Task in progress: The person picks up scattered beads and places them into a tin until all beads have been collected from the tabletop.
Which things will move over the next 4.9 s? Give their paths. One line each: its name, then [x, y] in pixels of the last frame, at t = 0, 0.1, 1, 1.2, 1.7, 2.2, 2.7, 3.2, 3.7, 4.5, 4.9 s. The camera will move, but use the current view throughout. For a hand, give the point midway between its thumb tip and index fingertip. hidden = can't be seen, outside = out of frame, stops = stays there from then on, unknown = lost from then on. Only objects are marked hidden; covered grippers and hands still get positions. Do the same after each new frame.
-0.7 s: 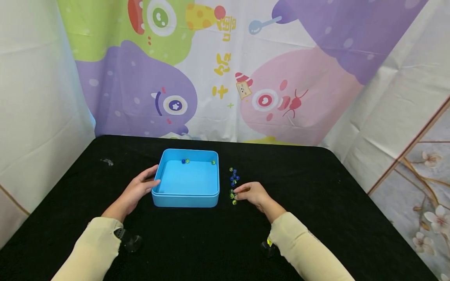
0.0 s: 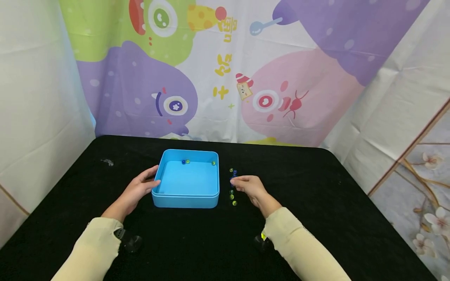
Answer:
clear green glass bead: [232, 181] [231, 179] [212, 158] [207, 156] [196, 153] [177, 162] stops
right hand: [230, 178] [229, 175] [211, 156] [206, 155] [195, 151] [200, 148] [212, 156] [227, 164] [231, 176] [232, 197] [232, 200]

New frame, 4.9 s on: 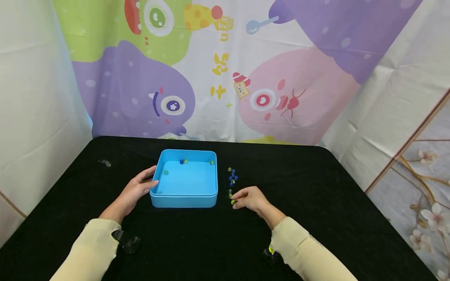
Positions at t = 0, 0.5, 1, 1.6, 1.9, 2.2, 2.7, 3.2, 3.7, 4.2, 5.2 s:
yellow-green glass bead: [233, 201] [233, 197] [234, 189] [227, 176] [223, 171] [216, 166] [208, 159] [198, 154] [184, 157] [169, 160] [169, 160]
right hand: [231, 200] [231, 196] [231, 186] [225, 173] [220, 169] [214, 164] [206, 158] [197, 153] [195, 147] [205, 149] [234, 163]

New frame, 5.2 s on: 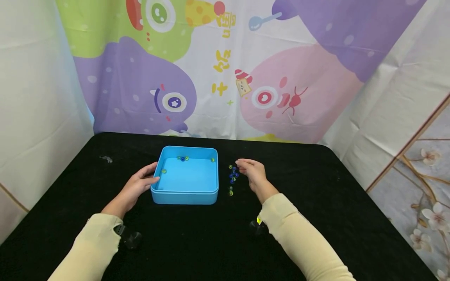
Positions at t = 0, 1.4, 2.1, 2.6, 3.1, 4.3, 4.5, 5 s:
blue glass bead: [237, 175] [236, 176] [237, 173] [235, 166] [231, 160] [207, 146] [202, 145] [197, 142]
right hand: [235, 160] [233, 175] [234, 170] [233, 164] [228, 158] [206, 144] [202, 143] [198, 141]

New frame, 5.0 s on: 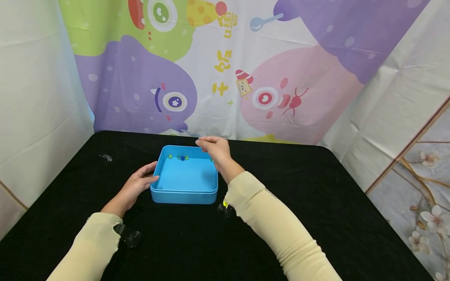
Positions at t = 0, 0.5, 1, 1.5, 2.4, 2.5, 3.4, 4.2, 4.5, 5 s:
blue glass bead: [197, 142] [159, 182] stops
blue glass bead: [234, 168] [234, 168] [234, 168] [234, 168] [234, 168] [234, 168] [233, 168] [236, 159] [233, 154] [229, 146]
right hand: [198, 140] [201, 138] [212, 141] [226, 148] [234, 153] [234, 155] [230, 167] [234, 157] [231, 152] [227, 145]

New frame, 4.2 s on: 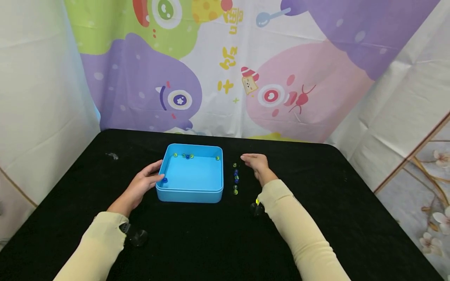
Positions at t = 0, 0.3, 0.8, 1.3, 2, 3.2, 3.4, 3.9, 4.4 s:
blue glass bead: [242, 158] [239, 153] [235, 145] [228, 139] [209, 134] [179, 156] stops
right hand: [239, 156] [236, 151] [232, 143] [225, 137] [209, 133] [209, 136] [213, 136] [225, 140] [231, 147]

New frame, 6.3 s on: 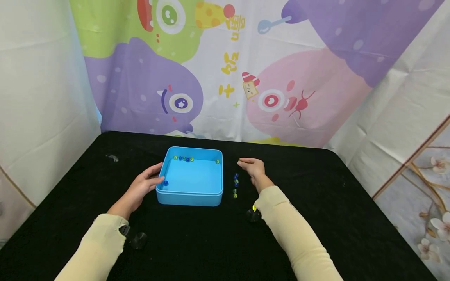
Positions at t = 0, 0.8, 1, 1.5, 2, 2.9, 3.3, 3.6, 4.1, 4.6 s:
green glass bead: [239, 162] [233, 154] [229, 150] [216, 144] [203, 143] [173, 173] stops
right hand: [236, 160] [230, 151] [227, 148] [213, 142] [202, 142] [218, 145] [227, 151] [233, 157] [236, 164] [235, 171]

